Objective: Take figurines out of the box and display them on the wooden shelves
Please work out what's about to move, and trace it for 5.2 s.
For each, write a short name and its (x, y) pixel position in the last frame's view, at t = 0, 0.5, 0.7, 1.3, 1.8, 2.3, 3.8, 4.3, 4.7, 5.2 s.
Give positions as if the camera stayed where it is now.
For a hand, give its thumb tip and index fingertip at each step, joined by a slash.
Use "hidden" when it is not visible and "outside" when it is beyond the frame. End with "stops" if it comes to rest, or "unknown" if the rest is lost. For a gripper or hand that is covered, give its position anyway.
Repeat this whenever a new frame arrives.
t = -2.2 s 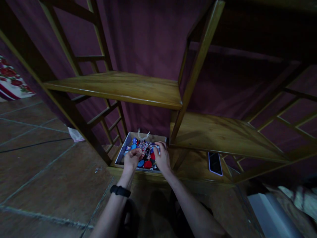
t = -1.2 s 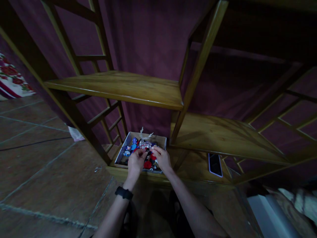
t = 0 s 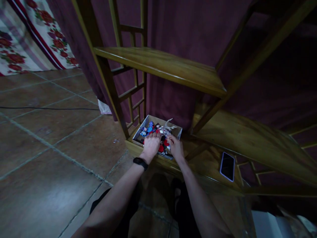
right hand: (168, 139)/(165, 138) (168, 140)/(166, 138) (169, 140)/(166, 138) (168, 140)/(165, 138) (168, 140)/(165, 139) (165, 141)/(162, 138) (164, 138)/(160, 136) (169, 137)/(164, 136) (169, 136)/(165, 136) (168, 136)/(169, 130)

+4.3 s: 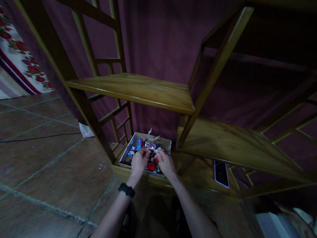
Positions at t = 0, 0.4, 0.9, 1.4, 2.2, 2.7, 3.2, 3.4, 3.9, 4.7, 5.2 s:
clear crystal deer figurine: (150, 145) (151, 145) (151, 146) (159, 149) (154, 148) (153, 148) (153, 149) (152, 149) (150, 149) (152, 145) (155, 147)
left hand: (149, 153)/(149, 155) (149, 153)/(149, 154) (149, 152)/(149, 153) (155, 157)/(154, 157) (152, 154)/(152, 153) (150, 154)/(153, 153) (155, 155)/(155, 155) (156, 155)/(155, 157) (155, 153)/(154, 154) (152, 151)/(151, 151) (154, 153)/(153, 154)
right hand: (158, 153)/(153, 153) (158, 153)/(154, 153) (157, 153)/(158, 146) (159, 152)/(157, 148) unknown

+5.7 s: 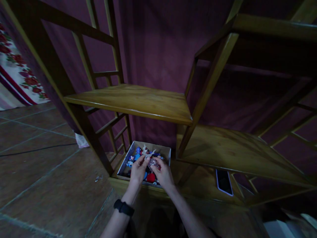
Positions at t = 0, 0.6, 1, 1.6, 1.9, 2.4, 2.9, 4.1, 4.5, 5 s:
left hand: (151, 158)/(150, 155) (149, 158)/(151, 155) (149, 157)/(151, 155) (146, 155)/(147, 154) (147, 156)/(147, 155) (144, 156)/(142, 152) (139, 156)/(137, 153) (148, 159)/(146, 154) (138, 159)/(138, 158) (146, 158)/(146, 156)

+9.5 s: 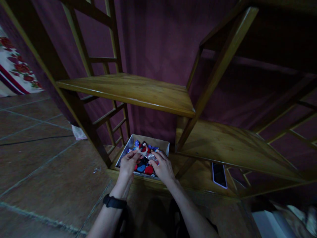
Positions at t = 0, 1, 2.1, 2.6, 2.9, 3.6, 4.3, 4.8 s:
clear crystal deer figurine: (150, 157) (151, 153) (158, 155) (162, 160) (163, 159) (150, 151) (146, 153) (147, 151)
left hand: (142, 153)/(141, 152) (151, 164)/(150, 156) (155, 163)/(152, 156) (157, 168)/(156, 159) (156, 167)/(156, 157) (152, 159)/(151, 155) (151, 158)/(150, 154) (152, 156)/(151, 155)
right hand: (152, 161)/(151, 152) (157, 154)/(154, 151) (158, 159)/(156, 155) (161, 164)/(161, 159) (161, 164)/(161, 160) (159, 159)/(158, 157) (154, 164)/(151, 160) (150, 163)/(146, 162)

